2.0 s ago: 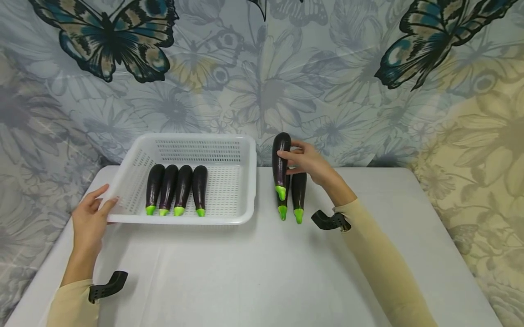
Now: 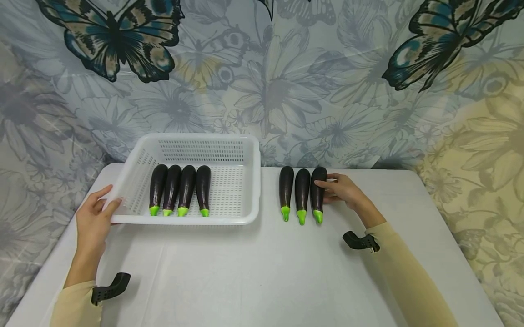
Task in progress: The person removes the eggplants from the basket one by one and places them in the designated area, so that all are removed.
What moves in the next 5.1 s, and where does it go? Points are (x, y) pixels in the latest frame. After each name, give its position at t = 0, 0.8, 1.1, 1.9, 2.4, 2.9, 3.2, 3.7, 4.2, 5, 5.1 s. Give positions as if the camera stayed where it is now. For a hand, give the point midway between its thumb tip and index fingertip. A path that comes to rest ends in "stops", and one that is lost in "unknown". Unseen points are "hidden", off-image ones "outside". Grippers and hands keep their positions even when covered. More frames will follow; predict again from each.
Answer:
right hand: (329, 179) (330, 182) (332, 182) (341, 181) (344, 178) (344, 170) (339, 165) (327, 157) (310, 150) (264, 149) (258, 149)

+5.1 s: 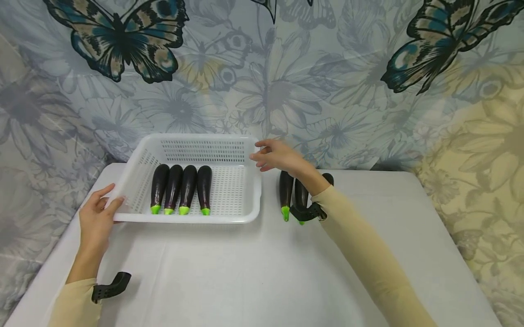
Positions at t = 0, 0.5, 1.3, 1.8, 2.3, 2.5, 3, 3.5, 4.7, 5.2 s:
purple eggplant with green stem: (205, 188) (205, 188) (205, 188) (205, 188) (204, 189) (204, 188) (207, 183) (205, 181) (221, 168) (239, 164)
right hand: (259, 149) (238, 155) (222, 167) (216, 178) (211, 179) (209, 180) (208, 175) (207, 174) (230, 154) (247, 149)

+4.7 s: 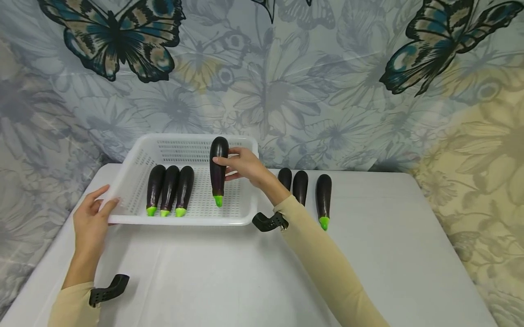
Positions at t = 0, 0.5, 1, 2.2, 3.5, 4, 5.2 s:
purple eggplant with green stem: (219, 169) (237, 165) (251, 166) (301, 178) (337, 186) (342, 196) (337, 201)
right hand: (227, 154) (245, 150) (261, 151) (312, 164) (350, 173) (353, 185) (352, 188)

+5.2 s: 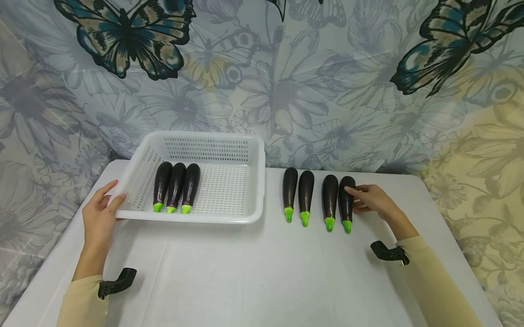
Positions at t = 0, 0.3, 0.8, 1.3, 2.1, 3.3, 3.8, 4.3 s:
right hand: (359, 189) (362, 191) (370, 189) (371, 182) (334, 156) (280, 143) (262, 149) (243, 149)

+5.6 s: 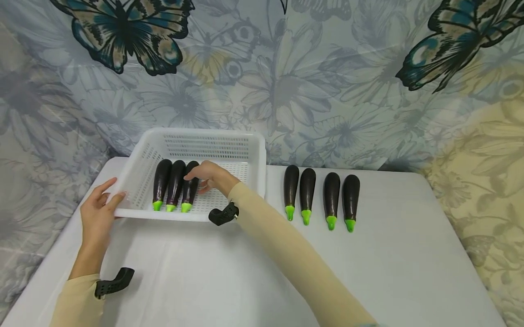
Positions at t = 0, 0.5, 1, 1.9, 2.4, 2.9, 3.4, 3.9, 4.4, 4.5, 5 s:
purple eggplant with green stem: (190, 185) (188, 185) (187, 183) (197, 176) (210, 171) (232, 166) (258, 162) (286, 156) (310, 162) (316, 164) (337, 172)
right hand: (197, 172) (192, 172) (193, 172) (202, 163) (210, 161) (234, 147) (265, 144) (296, 138) (321, 145) (327, 147) (350, 156)

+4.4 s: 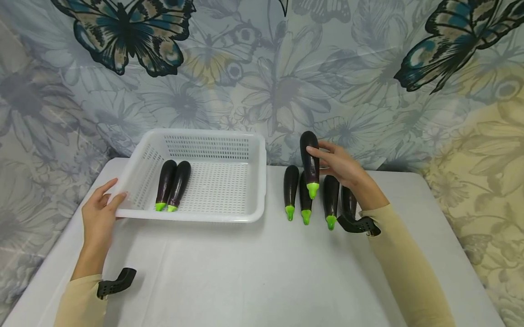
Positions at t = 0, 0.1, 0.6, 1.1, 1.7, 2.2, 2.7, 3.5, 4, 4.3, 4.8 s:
purple eggplant with green stem: (310, 163) (316, 164) (337, 172) (354, 181) (371, 191) (370, 202) stops
right hand: (321, 145) (327, 147) (349, 156) (367, 164) (383, 175) (380, 187) (375, 187) (381, 184) (385, 171) (381, 159) (359, 151)

